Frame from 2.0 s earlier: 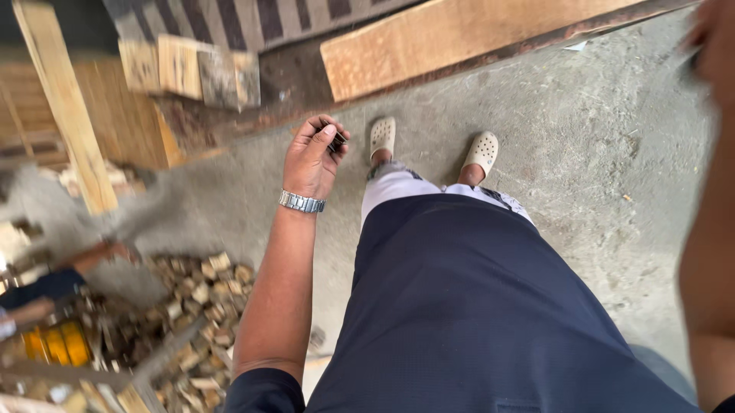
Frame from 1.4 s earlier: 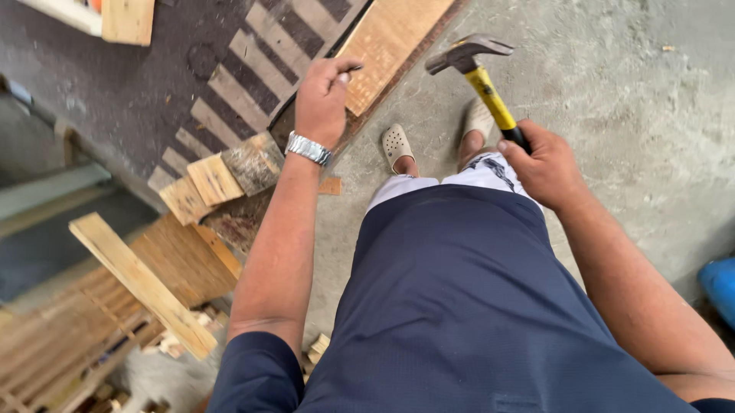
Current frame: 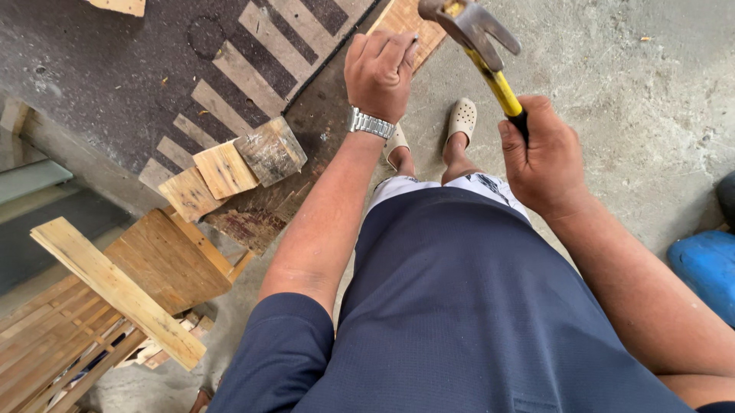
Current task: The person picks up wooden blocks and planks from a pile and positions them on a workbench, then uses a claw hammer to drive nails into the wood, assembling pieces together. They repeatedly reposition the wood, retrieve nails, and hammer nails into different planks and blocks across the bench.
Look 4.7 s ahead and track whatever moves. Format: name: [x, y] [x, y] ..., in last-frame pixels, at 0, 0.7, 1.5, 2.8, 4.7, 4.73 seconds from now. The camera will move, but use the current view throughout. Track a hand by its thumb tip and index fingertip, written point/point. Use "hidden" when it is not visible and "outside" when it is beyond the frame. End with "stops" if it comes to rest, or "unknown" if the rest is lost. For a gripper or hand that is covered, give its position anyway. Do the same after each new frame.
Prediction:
claw hammer with yellow and black handle: [496, 78] [509, 88] [475, 81] [446, 56] hidden hidden
long wooden plank: [423, 14] [423, 14] [394, 33] [398, 40] [372, 68] [373, 58]
single steel nail: [413, 40] [401, 45] [389, 50] stops
left hand: [413, 44]/[412, 34] [421, 72]/[388, 18] [406, 80]/[376, 18] [407, 79]/[375, 16] [395, 70]/[362, 37] [395, 67]/[362, 31]
right hand: [501, 123]/[510, 114] [510, 137]/[513, 141] [488, 115]/[479, 111] [458, 73]/[458, 86] [384, 109]/[411, 75] [385, 108]/[413, 72]

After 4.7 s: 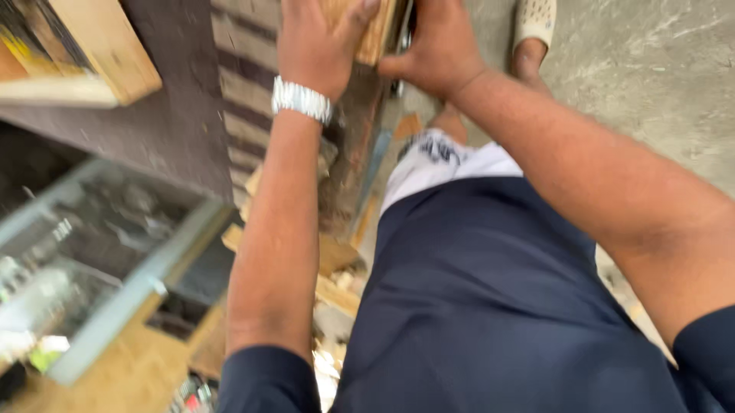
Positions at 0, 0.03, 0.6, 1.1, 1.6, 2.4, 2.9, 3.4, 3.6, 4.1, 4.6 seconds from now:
claw hammer with yellow and black handle: hidden hidden hidden hidden hidden hidden outside [429, 58] [409, 32] outside [610, 45]
long wooden plank: [350, 14] [344, 1] [351, 31] [355, 33] [359, 30] [358, 24] [323, 9] outside stops
left hand: [372, 3]/outside [369, 1]/outside [363, 16]/outside [362, 14]/outside [362, 12]/outside [377, 51]/outside [378, 45]/outside [373, 45]/outside [372, 47]/outside [371, 42]/outside [366, 39]/outside
right hand: [384, 59]/outside [383, 58]/outside [377, 67]/[397, 31] [372, 69]/[387, 24] [373, 64]/[389, 10] [373, 64]/outside [459, 27]/[469, 2] [451, 132]/[465, 92] [443, 126]/[457, 96] [453, 134]/[473, 122] [448, 155]/[468, 130]

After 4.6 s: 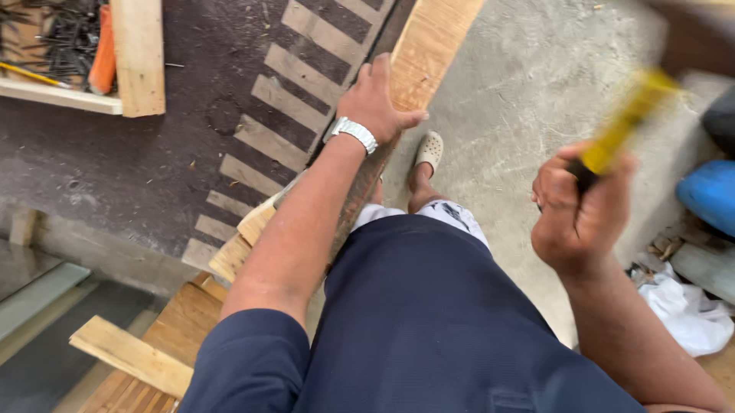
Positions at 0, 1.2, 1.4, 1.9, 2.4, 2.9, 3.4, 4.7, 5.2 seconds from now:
claw hammer with yellow and black handle: [626, 120] [472, 110] [508, 125] [463, 110] [516, 118] [607, 63] [619, 90] [495, 89] [459, 37]
bunch of dark nails: hidden hidden hidden hidden hidden hidden [516, 120] [480, 104] [448, 88]
left hand: [424, 119]/[382, 51] [423, 116]/[380, 46] [423, 117]/[380, 47] [419, 118]/[379, 53] [360, 72]/[365, 76] [492, 104]/[492, 91] [530, 123]/[525, 109] [483, 109]/[485, 73] [452, 84]/[433, 48]
right hand: [534, 170]/[541, 160] [493, 155]/[506, 151] [488, 151]/[499, 146] [483, 156]/[493, 151] [530, 160]/[531, 153] [653, 86]/[644, 65] [663, 89]/[662, 64] [553, 73]/[538, 53] [526, 1]/outside

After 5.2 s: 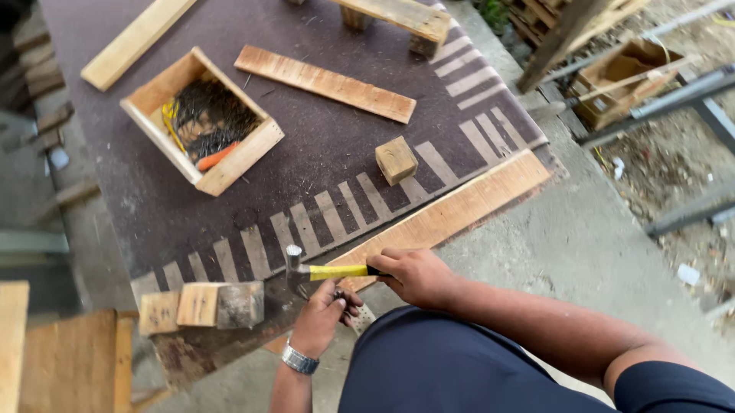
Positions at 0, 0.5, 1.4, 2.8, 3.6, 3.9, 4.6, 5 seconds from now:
claw hammer with yellow and black handle: [339, 272] [416, 197] [424, 210] [385, 228] [394, 226] stops
bunch of dark nails: [342, 298] [401, 229] hidden [396, 288] [343, 282] [351, 290] hidden hidden
single steel nail: hidden hidden hidden hidden hidden [351, 278] [339, 270] [344, 266]
left hand: [344, 298]/[349, 270] [401, 235]/[400, 215] [421, 244]/[421, 238] [398, 285]/[395, 279] [342, 266]/[340, 267] [348, 282]/[349, 284] [341, 276]/[339, 274] [345, 266]/[342, 266]
right hand: [385, 278]/[375, 263] [443, 198]/[435, 184] [444, 209]/[438, 195] [419, 241]/[413, 234] [427, 234]/[422, 233] stops

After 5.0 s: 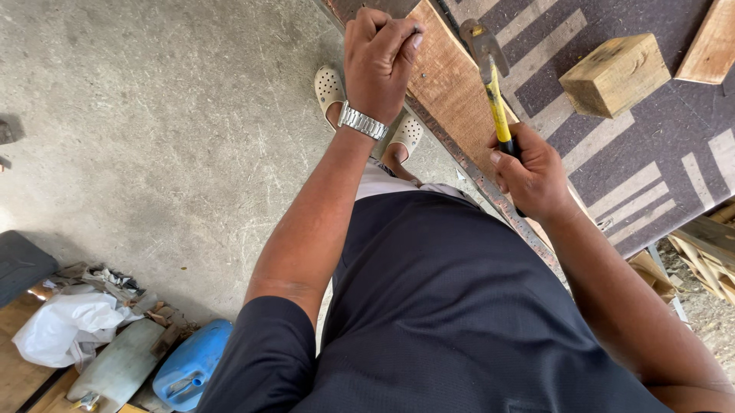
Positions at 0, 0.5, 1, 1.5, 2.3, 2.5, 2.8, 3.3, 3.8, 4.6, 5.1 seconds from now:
claw hammer with yellow and black handle: [497, 110] [502, 90] [504, 100] [512, 83] [487, 73] [710, 139] [491, 66] [573, 42] outside [504, 89] [566, 34]
left hand: [418, 34]/[417, 27] [418, 35]/[417, 26] [417, 34]/[415, 29] [418, 61]/[362, 17] [479, 123]/[466, 119] [479, 121]/[469, 116] stops
right hand: [496, 156]/[491, 146] [506, 147]/[513, 125] [494, 138]/[499, 122] [501, 134]/[502, 129] [500, 124]/[508, 114] [595, 167]/[587, 154] [509, 119]/[526, 122] [546, 114]/[552, 114] [608, 117]/[600, 111] [526, 119]/[526, 116] [549, 110]/[550, 97]

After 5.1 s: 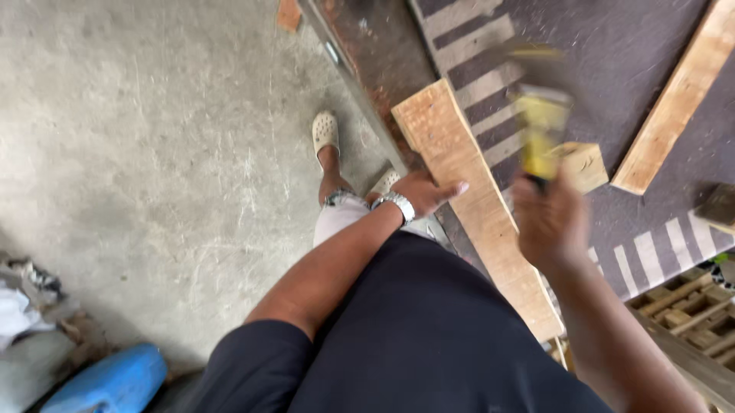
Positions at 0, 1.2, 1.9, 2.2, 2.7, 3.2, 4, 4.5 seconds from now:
claw hammer with yellow and black handle: [540, 135] [515, 198] [469, 143] [487, 153] [572, 216] [572, 229] [572, 229] hidden
cube-shaped wooden block: [578, 168] [578, 168] [578, 168] [578, 168] [578, 168] [571, 166] [498, 26] [497, 36]
bunch of dark nails: hidden hidden hidden hidden [382, 192] [333, 189] [324, 7] hidden
left hand: [465, 188]/[459, 179] [466, 187]/[453, 180] [460, 189]/[447, 177] [441, 185]/[422, 185] [375, 190]/[384, 185] [336, 177]/[343, 176] [320, 15]/[331, 16] [266, 66]/[266, 71]
right hand: [522, 186]/[523, 177] [503, 211]/[511, 213] [481, 177]/[496, 168] [513, 202]/[527, 194] [572, 262]/[600, 245] [543, 190]/[609, 150] [483, 67]/[539, 1] [477, 66]/[537, 6]

